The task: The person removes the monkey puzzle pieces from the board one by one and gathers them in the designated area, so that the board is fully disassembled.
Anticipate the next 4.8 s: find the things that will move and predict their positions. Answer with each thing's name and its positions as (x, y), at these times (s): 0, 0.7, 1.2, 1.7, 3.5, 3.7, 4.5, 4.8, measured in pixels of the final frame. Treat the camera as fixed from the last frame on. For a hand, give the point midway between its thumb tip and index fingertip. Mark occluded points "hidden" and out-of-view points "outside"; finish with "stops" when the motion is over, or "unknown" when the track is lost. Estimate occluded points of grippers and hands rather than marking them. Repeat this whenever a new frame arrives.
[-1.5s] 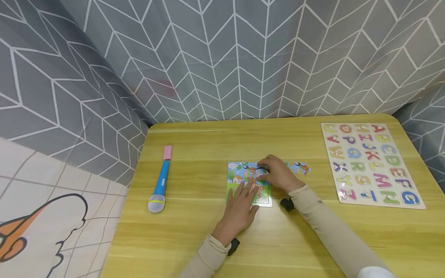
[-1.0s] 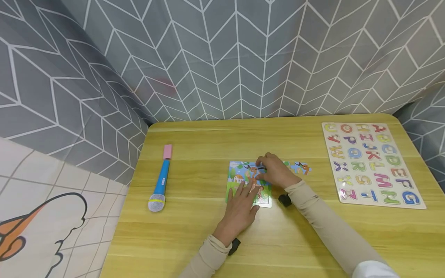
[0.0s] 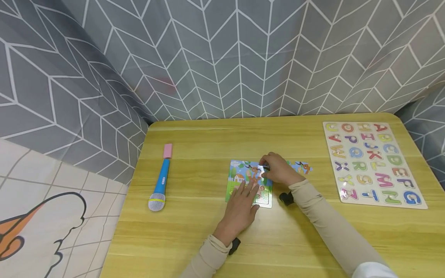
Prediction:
puzzle piece with branch and sky: (264, 168) (265, 169) (265, 169) (264, 170) (322, 170) stops
right hand: (259, 172) (260, 172) (259, 172) (258, 172) (325, 164) (325, 163) (321, 166) (317, 170)

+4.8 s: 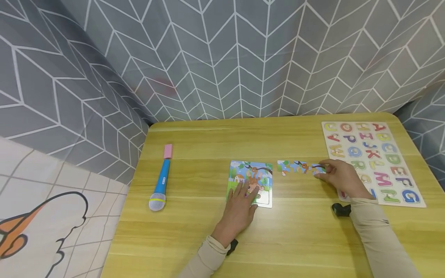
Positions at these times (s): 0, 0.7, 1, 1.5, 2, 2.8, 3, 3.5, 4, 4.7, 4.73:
left hand: (256, 197) (254, 195) (249, 191) (238, 183) (239, 183) (237, 185) (238, 184) (238, 185) (238, 186) (239, 179) (239, 179)
right hand: (315, 170) (309, 161) (280, 172) (253, 189) (248, 196) stops

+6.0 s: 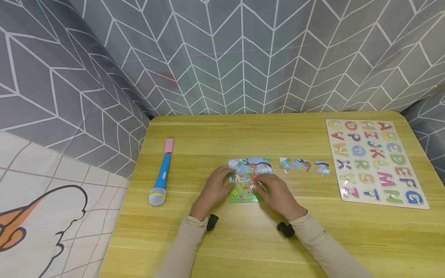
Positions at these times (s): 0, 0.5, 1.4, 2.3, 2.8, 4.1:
puzzle piece with house and fence: (237, 178) (238, 179) (240, 180) (268, 177) (285, 178) (287, 178)
right hand: (251, 186) (241, 183) (240, 184) (270, 174) (289, 174) (290, 179)

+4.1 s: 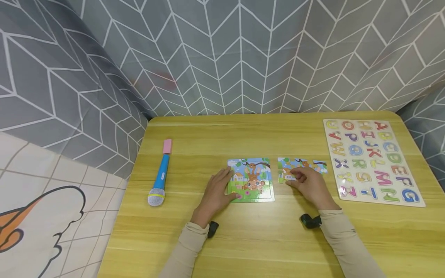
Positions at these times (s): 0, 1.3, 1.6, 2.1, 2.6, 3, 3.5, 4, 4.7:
right hand: (288, 178) (289, 179) (289, 180) (278, 173) (257, 176) (248, 177) (247, 178) (247, 179) (247, 175)

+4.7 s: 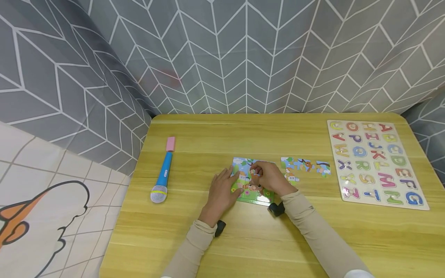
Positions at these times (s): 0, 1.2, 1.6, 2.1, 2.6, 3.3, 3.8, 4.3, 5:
puzzle piece with monkey face: (254, 181) (253, 181) (254, 181) (254, 181) (256, 179) (257, 176) (256, 173) (267, 173) (306, 180)
right hand: (250, 174) (248, 179) (248, 179) (252, 181) (254, 176) (255, 178) (252, 170) (268, 162) (307, 171)

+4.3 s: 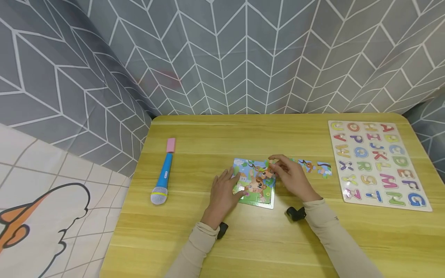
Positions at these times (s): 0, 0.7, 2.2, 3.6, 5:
puzzle piece with monkey face: (268, 174) (307, 181) stops
puzzle piece with green bushes: (268, 184) (268, 184) (268, 184) (269, 182) (317, 183)
right hand: (269, 162) (308, 171) (311, 174) (269, 183) (319, 175)

